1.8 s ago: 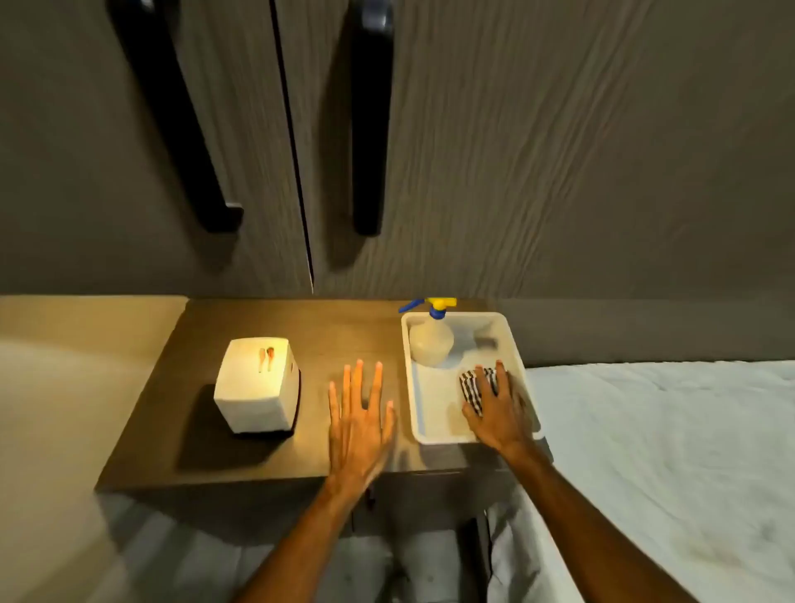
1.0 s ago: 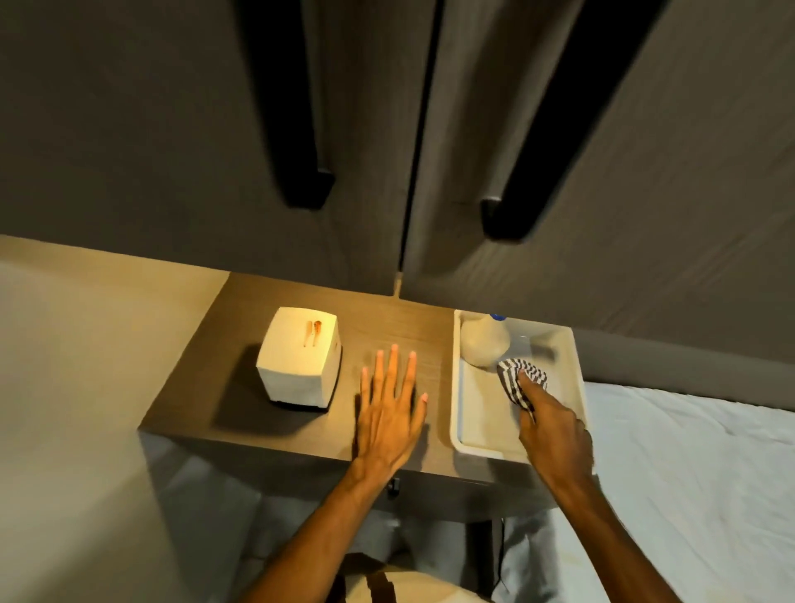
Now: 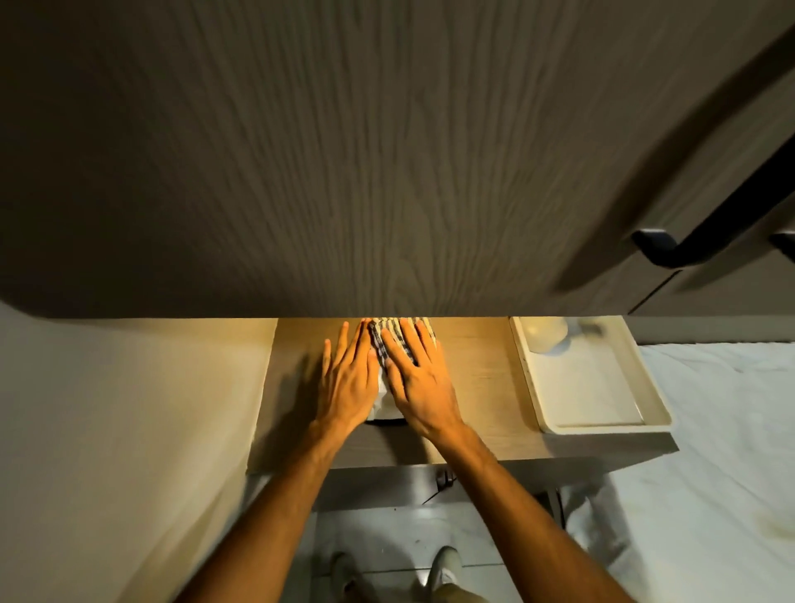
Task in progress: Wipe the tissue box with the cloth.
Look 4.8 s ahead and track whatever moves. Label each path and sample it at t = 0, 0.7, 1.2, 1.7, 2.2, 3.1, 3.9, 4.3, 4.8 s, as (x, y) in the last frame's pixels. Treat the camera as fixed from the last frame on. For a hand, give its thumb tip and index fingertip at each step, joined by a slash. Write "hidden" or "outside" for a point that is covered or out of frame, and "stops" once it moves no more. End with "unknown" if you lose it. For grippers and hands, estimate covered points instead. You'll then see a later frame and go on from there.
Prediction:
black-and-white checked cloth: (400, 339) (421, 344) (401, 345) (406, 353) (407, 357) (407, 355) (409, 352) (425, 364) (441, 376)
left hand: (374, 356)/(369, 329) (375, 356)/(363, 324) (381, 364)/(368, 333) (383, 364)/(367, 331) (384, 362)/(365, 329) (382, 360)/(367, 324) (381, 364)/(363, 329) (377, 353)/(365, 325) (413, 349)/(403, 320)
right hand: (390, 363)/(391, 330) (402, 378)/(414, 335) (393, 379)/(397, 343) (391, 387)/(399, 350) (392, 394)/(399, 354) (390, 389)/(397, 350) (392, 384)/(398, 349) (437, 322)/(427, 336) (438, 383)/(434, 369)

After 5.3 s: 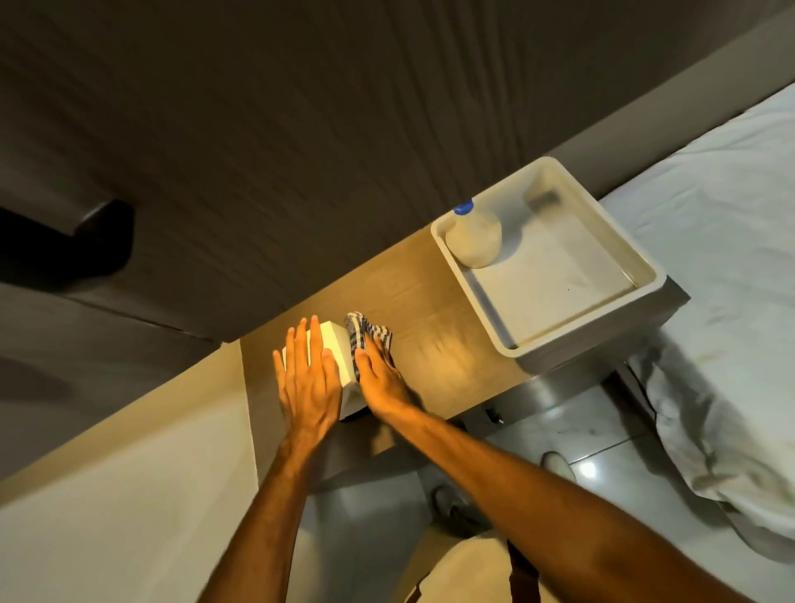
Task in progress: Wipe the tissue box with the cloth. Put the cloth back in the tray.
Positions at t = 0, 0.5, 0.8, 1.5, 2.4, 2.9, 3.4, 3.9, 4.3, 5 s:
black-and-white checked cloth: (368, 339) (366, 338) (343, 330) (360, 331) (352, 327) (362, 333) (364, 337) (363, 338) (357, 327) (555, 222)
left hand: (323, 351)/(309, 322) (323, 353)/(308, 324) (326, 352)/(309, 326) (325, 353)/(310, 323) (325, 352)/(309, 326) (327, 349)/(310, 324) (326, 353)/(310, 325) (324, 351)/(309, 323) (325, 350)/(310, 325) (444, 320)/(427, 285)
right hand: (361, 350)/(367, 332) (361, 347)/(367, 329) (346, 356)/(350, 331) (356, 339)/(364, 323) (350, 337)/(355, 320) (357, 344)/(362, 329) (358, 349)/(366, 333) (356, 348)/(361, 336) (350, 337)/(349, 332) (558, 243)/(554, 224)

